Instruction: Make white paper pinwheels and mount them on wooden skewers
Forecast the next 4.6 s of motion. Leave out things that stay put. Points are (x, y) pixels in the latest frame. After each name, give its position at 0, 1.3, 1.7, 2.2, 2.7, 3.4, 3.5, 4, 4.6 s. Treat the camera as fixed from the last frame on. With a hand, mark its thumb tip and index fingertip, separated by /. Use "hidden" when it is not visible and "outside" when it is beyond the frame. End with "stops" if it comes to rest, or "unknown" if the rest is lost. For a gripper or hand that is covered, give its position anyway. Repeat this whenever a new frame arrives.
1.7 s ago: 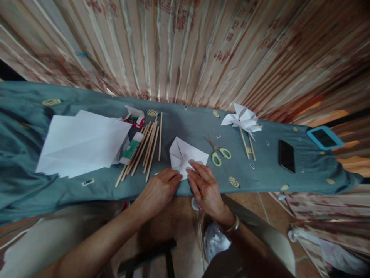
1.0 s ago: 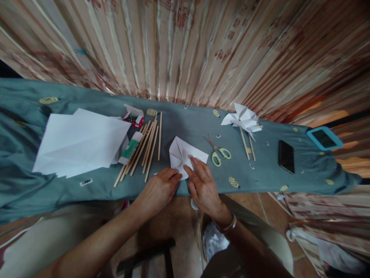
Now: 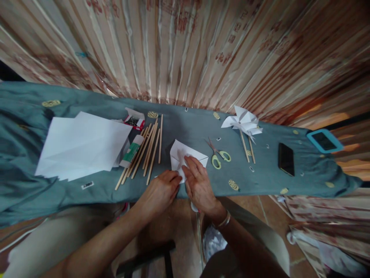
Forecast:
white paper pinwheel: (184, 161) (196, 178) (204, 180) (201, 178) (194, 170) stops
wooden skewer: (161, 139) (161, 139) (168, 129) (162, 130) stops
left hand: (177, 184)/(181, 184) (174, 173)/(186, 165) (169, 166)/(184, 156) (174, 169)/(178, 161) (177, 185)/(179, 186) (188, 197)/(190, 193) (187, 197)/(190, 194) (187, 197)/(190, 195) (185, 195)/(192, 190)
right hand: (189, 177)/(179, 167) (213, 179)/(212, 170) (225, 180)/(223, 170) (218, 176)/(216, 166) (211, 170)/(211, 160) (205, 196)/(196, 179) (205, 198)/(195, 182) (199, 195)/(197, 196) (195, 180)/(194, 180)

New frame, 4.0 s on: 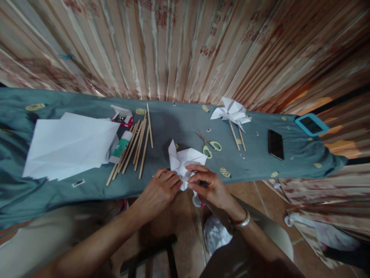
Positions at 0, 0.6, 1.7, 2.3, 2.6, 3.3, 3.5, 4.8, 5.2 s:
white paper pinwheel: (184, 164) (183, 162) (182, 162) (182, 161) (181, 161) (185, 164) (185, 166) (179, 164) (174, 168)
left hand: (179, 187)/(181, 185) (176, 185)/(183, 180) (178, 186)/(182, 179) (179, 186)/(182, 180) (178, 186)/(181, 181) (176, 184)/(180, 180) (171, 181)/(177, 177) (164, 188)/(172, 182) (156, 171)/(157, 156)
right hand: (189, 184)/(188, 185) (186, 171)/(185, 171) (184, 169)/(184, 170) (184, 170)/(180, 167) (185, 172)/(178, 167) (199, 161)/(193, 149) (201, 162)/(195, 150) (200, 168)/(194, 155) (193, 171)/(187, 161)

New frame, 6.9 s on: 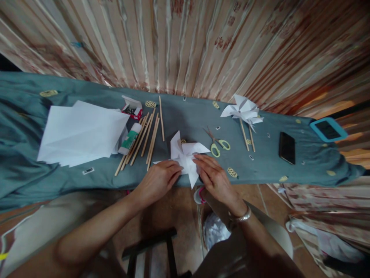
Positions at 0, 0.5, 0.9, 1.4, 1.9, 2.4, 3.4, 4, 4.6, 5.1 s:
left hand: (180, 173)/(183, 173) (179, 167)/(180, 169) (180, 168)/(182, 162) (178, 172)/(186, 169) (178, 168)/(188, 165) (179, 168)/(186, 165) (179, 169)/(183, 168) (172, 155)/(172, 142) (180, 154)/(172, 131) (181, 154)/(175, 128)
right hand: (202, 169)/(191, 161) (192, 178)/(185, 167) (191, 179)/(184, 166) (193, 178)/(186, 164) (192, 176)/(185, 162) (192, 175)/(185, 160) (192, 170)/(184, 157) (191, 165)/(183, 158) (190, 165)/(182, 156) (192, 167)/(185, 156)

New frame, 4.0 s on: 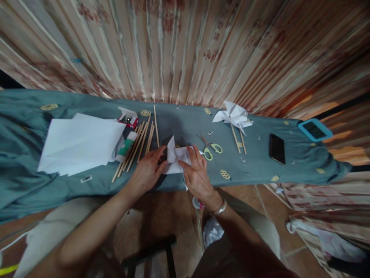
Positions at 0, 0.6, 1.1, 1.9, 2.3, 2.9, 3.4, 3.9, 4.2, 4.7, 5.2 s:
white paper pinwheel: (178, 159) (178, 158) (180, 157) (180, 157) (176, 154) (168, 152) (167, 154) (170, 151) (174, 154) stops
left hand: (167, 161)/(167, 148) (174, 160)/(166, 138) (176, 159)/(169, 135) (182, 160)/(173, 140) (180, 157)/(175, 147) (170, 154)/(166, 139) (169, 155)/(166, 140) (170, 152)/(163, 140) (175, 157)/(169, 148) stops
right hand: (185, 170)/(177, 163) (185, 170)/(176, 161) (187, 171)/(179, 161) (190, 171)/(182, 158) (188, 168)/(179, 156) (180, 165)/(170, 155) (177, 165)/(167, 155) (179, 158)/(189, 133) (174, 158)/(182, 137) (174, 158)/(182, 136) (175, 156)/(179, 141)

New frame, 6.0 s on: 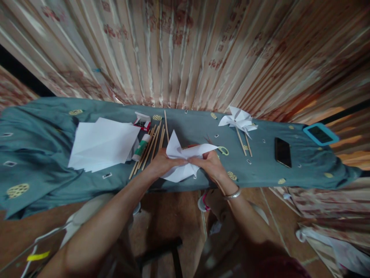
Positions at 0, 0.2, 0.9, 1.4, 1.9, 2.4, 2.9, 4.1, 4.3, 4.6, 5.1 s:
white paper pinwheel: (186, 159) (184, 159) (185, 160) (103, 118) (67, 116) (68, 116) (70, 115) (150, 131) (169, 137) (186, 141) (193, 145)
small metal thumbtack: hidden hidden hidden hidden hidden hidden hidden (172, 144) (187, 145) (203, 141) (197, 147)
left hand: (188, 162)/(182, 156) (187, 162)/(182, 155) (185, 161)/(179, 154) (109, 119)/(100, 113) (72, 117)/(60, 115) (72, 115)/(59, 114) (76, 113)/(64, 115) (153, 131)/(149, 129) (174, 137)/(169, 136) (190, 141)/(183, 137) (196, 146)/(190, 141)
right hand: (187, 159)/(187, 150) (186, 161)/(186, 151) (186, 161)/(184, 154) (180, 153)/(179, 151) (142, 127)/(141, 130) (139, 126)/(140, 127) (138, 124)/(141, 126) (176, 145)/(178, 143) (187, 146)/(188, 146) (204, 143)/(205, 144) (198, 149)/(198, 149)

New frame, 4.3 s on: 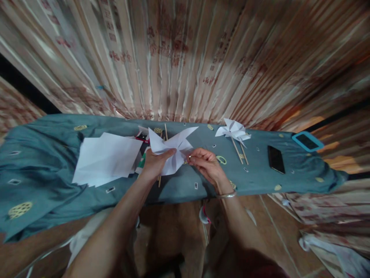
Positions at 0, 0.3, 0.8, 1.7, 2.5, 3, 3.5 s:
white paper pinwheel: (172, 150) (187, 153) (194, 157) (195, 158) (195, 159) (194, 160) (191, 159)
small metal thumbtack: (189, 158) (204, 153) (198, 158) (199, 160) (199, 161) (198, 161) (196, 160)
left hand: (177, 150)/(171, 149) (192, 153)/(184, 149) (198, 157)/(191, 153) (200, 160)/(194, 155) (200, 160)/(194, 155) (198, 161)/(193, 157) (196, 161)/(190, 157)
right hand: (189, 159)/(191, 158) (205, 154)/(205, 155) (199, 160)/(199, 160) (200, 161)/(201, 161) (200, 162)/(201, 162) (199, 161)/(200, 163) (197, 161)/(199, 155)

